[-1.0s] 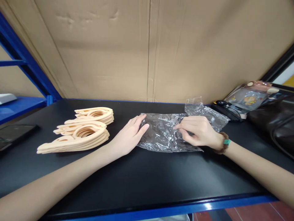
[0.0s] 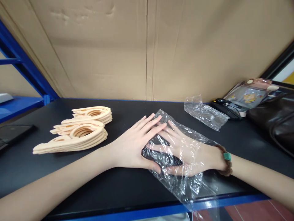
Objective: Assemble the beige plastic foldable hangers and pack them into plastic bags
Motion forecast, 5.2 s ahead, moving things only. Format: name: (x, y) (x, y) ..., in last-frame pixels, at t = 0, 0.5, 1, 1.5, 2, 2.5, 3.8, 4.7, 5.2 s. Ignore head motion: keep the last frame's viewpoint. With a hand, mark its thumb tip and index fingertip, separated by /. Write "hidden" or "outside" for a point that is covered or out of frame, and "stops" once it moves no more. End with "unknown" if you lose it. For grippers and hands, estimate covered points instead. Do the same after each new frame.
clear plastic bag: (177, 161) (171, 161) (158, 149) (162, 137) (163, 139) (163, 140) (155, 145) (163, 151) (162, 150)
small stack of beige folding hangers: (94, 115) (94, 115) (94, 115) (94, 115) (94, 115) (91, 116) (162, 110) stops
beige folding hanger: hidden hidden hidden hidden hidden hidden hidden (190, 105) (201, 138)
left hand: (160, 170)/(166, 125) (150, 120)/(154, 119) (142, 121)/(142, 127) (137, 120)/(139, 117) (135, 122)/(136, 116) (134, 123)/(135, 116) (125, 127)/(124, 124) (149, 128)/(148, 124) (144, 125)/(144, 124)
right hand: (166, 172)/(150, 146) (169, 189)/(147, 150) (168, 166)/(156, 148) (182, 97)/(179, 108) (101, 116)/(87, 98) (99, 126)/(86, 113) (168, 119)/(161, 99) (190, 116)/(182, 98) (209, 147)/(189, 128)

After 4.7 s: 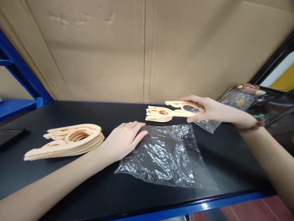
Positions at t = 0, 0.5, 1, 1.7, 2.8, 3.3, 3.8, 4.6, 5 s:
clear plastic bag: (161, 155) (160, 153) (159, 149) (158, 149) (158, 149) (157, 150) (157, 151) (162, 156) (161, 153)
beige folding hanger: (186, 109) (197, 140) (182, 129) (165, 133) (153, 131) (152, 131) (149, 132) (147, 134) (147, 134)
left hand: (147, 132)/(146, 127) (142, 129)/(142, 127) (149, 135)/(146, 122) (152, 139)/(148, 124) (152, 142)/(148, 125) (148, 134)/(149, 126) (149, 137)/(150, 125) (151, 142)/(154, 128) (149, 138)/(153, 129)
right hand: (187, 120)/(178, 102) (205, 150)/(186, 131) (183, 139)/(178, 125) (171, 144)/(162, 127) (164, 134)/(163, 129) (163, 134)/(166, 135) (163, 137)/(159, 129) (170, 118)/(167, 110) (173, 113)/(172, 112)

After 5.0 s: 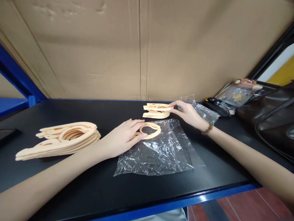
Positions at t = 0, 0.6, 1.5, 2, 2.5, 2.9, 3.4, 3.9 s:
clear plastic bag: (157, 150) (152, 149) (152, 147) (152, 147) (150, 147) (149, 148) (151, 147) (153, 149)
beige folding hanger: (159, 107) (177, 109) (161, 146) (155, 148) (140, 154) stops
left hand: (145, 135)/(149, 126) (139, 133)/(144, 124) (140, 133)/(144, 123) (141, 132)/(144, 123) (140, 131)/(144, 123) (139, 131)/(143, 123) (140, 129)/(142, 121) (143, 134)/(146, 125)
right hand: (170, 109)/(169, 108) (193, 109)/(189, 107) (178, 149)/(180, 145) (176, 150)/(176, 143) (161, 149)/(173, 146) (163, 140)/(174, 139) (168, 119)/(166, 130) (173, 110)/(173, 112)

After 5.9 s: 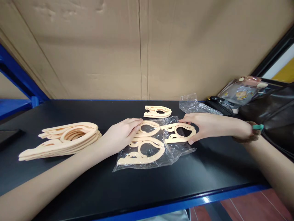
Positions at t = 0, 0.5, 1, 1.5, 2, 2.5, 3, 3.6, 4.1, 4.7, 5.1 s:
clear plastic bag: (154, 145) (156, 146) (156, 146) (159, 148) (160, 148) (158, 149) (156, 150) (154, 151) (153, 151) (152, 144) (151, 144)
beige folding hanger: (179, 133) (184, 125) (183, 131) (160, 128) (150, 130) (148, 130) (148, 132) (147, 132) (147, 132) (142, 127) (140, 124)
beige folding hanger: (158, 110) (158, 110) (158, 110) (158, 110) (158, 110) (158, 110) (158, 110) (161, 113) (164, 113) (181, 103) (170, 112)
left hand: (140, 125)/(143, 121) (141, 126)/(143, 122) (140, 126)/(143, 121) (141, 126)/(145, 121) (141, 126)/(145, 123) (149, 139)/(147, 123) (147, 140)/(152, 125) (146, 136)/(153, 130) (147, 136)/(154, 129) (142, 131)/(148, 125) (141, 116)/(144, 111)
right hand: (188, 142)/(178, 128) (192, 132)/(186, 125) (192, 140)/(182, 127) (170, 135)/(173, 122) (166, 132)/(163, 122) (162, 135)/(160, 120) (178, 116)/(167, 113) (173, 116)/(171, 118) (170, 120)/(174, 113) (184, 102)/(191, 99) (182, 111)/(189, 107)

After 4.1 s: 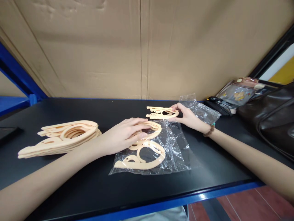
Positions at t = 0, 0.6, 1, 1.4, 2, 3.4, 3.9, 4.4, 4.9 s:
clear plastic bag: (153, 149) (152, 142) stops
beige folding hanger: (147, 130) (142, 126) stops
beige folding hanger: (164, 112) (181, 102) (170, 111) (154, 133) (153, 135) (158, 150) (160, 142) (157, 146) (185, 114)
left hand: (147, 135)/(154, 128) (142, 129)/(148, 123) (141, 115)/(145, 110) (155, 128)/(156, 139) (156, 144)/(157, 123) (161, 140)/(162, 143) (159, 133)/(160, 140) (161, 139)/(155, 143) (137, 117)/(138, 118)
right hand: (169, 119)/(173, 112) (184, 101)/(191, 98) (181, 110)/(189, 106) (168, 135)/(167, 122) (166, 137)/(159, 114) (162, 166)/(149, 133) (164, 163)/(151, 124) (161, 163)/(148, 130) (186, 127)/(178, 101)

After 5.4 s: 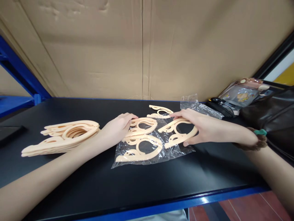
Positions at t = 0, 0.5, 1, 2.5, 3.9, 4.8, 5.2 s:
clear plastic bag: (153, 142) (152, 141) (151, 142) (148, 143) (145, 146) stops
beige folding hanger: (142, 126) (142, 126) (142, 126) (139, 128) (138, 131) (140, 131) (141, 130)
beige folding hanger: (179, 132) (164, 142) (157, 147) (138, 151) (141, 155) stops
left hand: (132, 119)/(138, 120) (132, 120)/(137, 120) (132, 120)/(137, 120) (138, 120)/(139, 117) (141, 133)/(145, 122) (146, 135)/(148, 122) (146, 133)/(148, 122)
right hand: (183, 143)/(170, 117) (175, 151)/(159, 117) (176, 151)/(161, 118) (168, 138)/(157, 121) (166, 144)/(157, 116) (159, 148)/(152, 126) (162, 157)/(151, 126)

